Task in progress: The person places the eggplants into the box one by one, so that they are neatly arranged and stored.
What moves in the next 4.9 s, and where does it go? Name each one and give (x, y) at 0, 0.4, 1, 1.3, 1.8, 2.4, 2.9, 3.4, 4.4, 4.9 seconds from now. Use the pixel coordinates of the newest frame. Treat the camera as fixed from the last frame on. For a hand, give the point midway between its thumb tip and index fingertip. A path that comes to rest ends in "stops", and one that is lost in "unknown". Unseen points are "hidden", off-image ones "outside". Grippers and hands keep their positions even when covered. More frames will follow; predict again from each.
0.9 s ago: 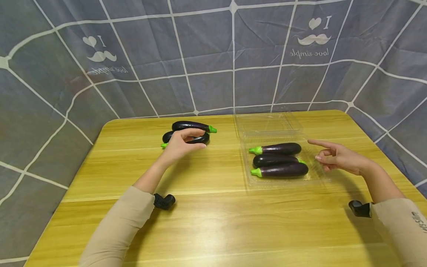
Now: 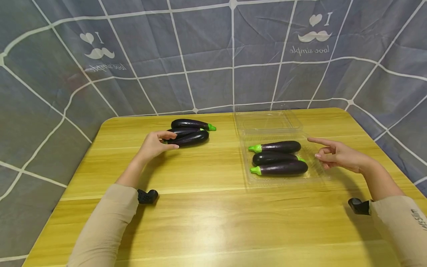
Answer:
dark purple eggplant with green stem: (188, 139) (188, 140) (188, 140) (187, 140) (189, 141) (190, 141) (192, 136) (201, 135) (224, 138) (236, 144)
left hand: (175, 141) (173, 143) (172, 145) (173, 145) (175, 147) (175, 147) (178, 143) (186, 141) (206, 143) (218, 148)

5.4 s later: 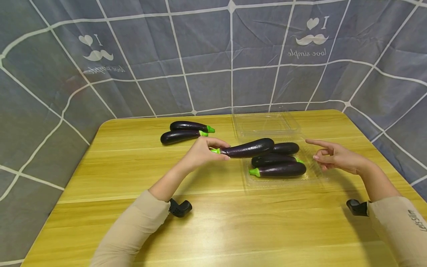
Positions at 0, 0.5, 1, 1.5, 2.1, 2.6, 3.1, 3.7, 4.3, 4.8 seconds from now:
dark purple eggplant with green stem: (246, 150) (259, 158) (271, 168) (279, 170) (284, 171) stops
left hand: (228, 153) (241, 160) (254, 169) (261, 172) (267, 174) (269, 175) (269, 174) (267, 169) (253, 157) (232, 149)

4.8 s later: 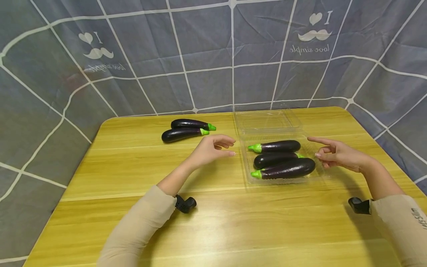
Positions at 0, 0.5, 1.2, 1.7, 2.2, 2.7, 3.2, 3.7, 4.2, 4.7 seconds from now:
left hand: (233, 148) (212, 141) (191, 136) (178, 130) (169, 127) (166, 128) (169, 131) (170, 133) stops

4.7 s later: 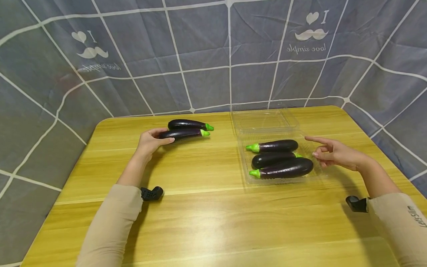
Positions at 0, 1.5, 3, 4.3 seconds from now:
dark purple eggplant with green stem: (183, 133) (207, 137) (251, 147) (267, 154)
left hand: (168, 134) (192, 136) (234, 144) (255, 153)

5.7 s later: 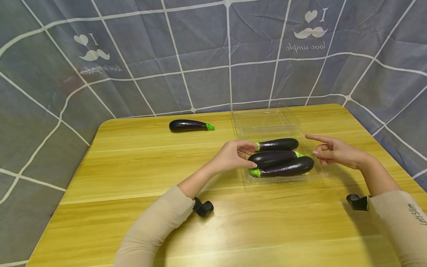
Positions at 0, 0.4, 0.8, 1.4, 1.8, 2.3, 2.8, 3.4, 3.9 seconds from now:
left hand: (255, 156) (242, 147) (223, 142) (202, 137) (193, 131) (185, 127) (176, 126) stops

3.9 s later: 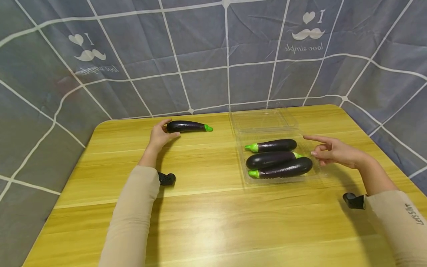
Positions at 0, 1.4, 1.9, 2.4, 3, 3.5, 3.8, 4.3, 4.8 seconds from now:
dark purple eggplant with green stem: (188, 126) (193, 128) (197, 128) (204, 128) (212, 128) (222, 128) (230, 129) (243, 135) (256, 140)
left hand: (173, 126) (178, 131) (181, 132) (187, 133) (195, 132) (204, 132) (211, 133) (225, 138) (238, 141)

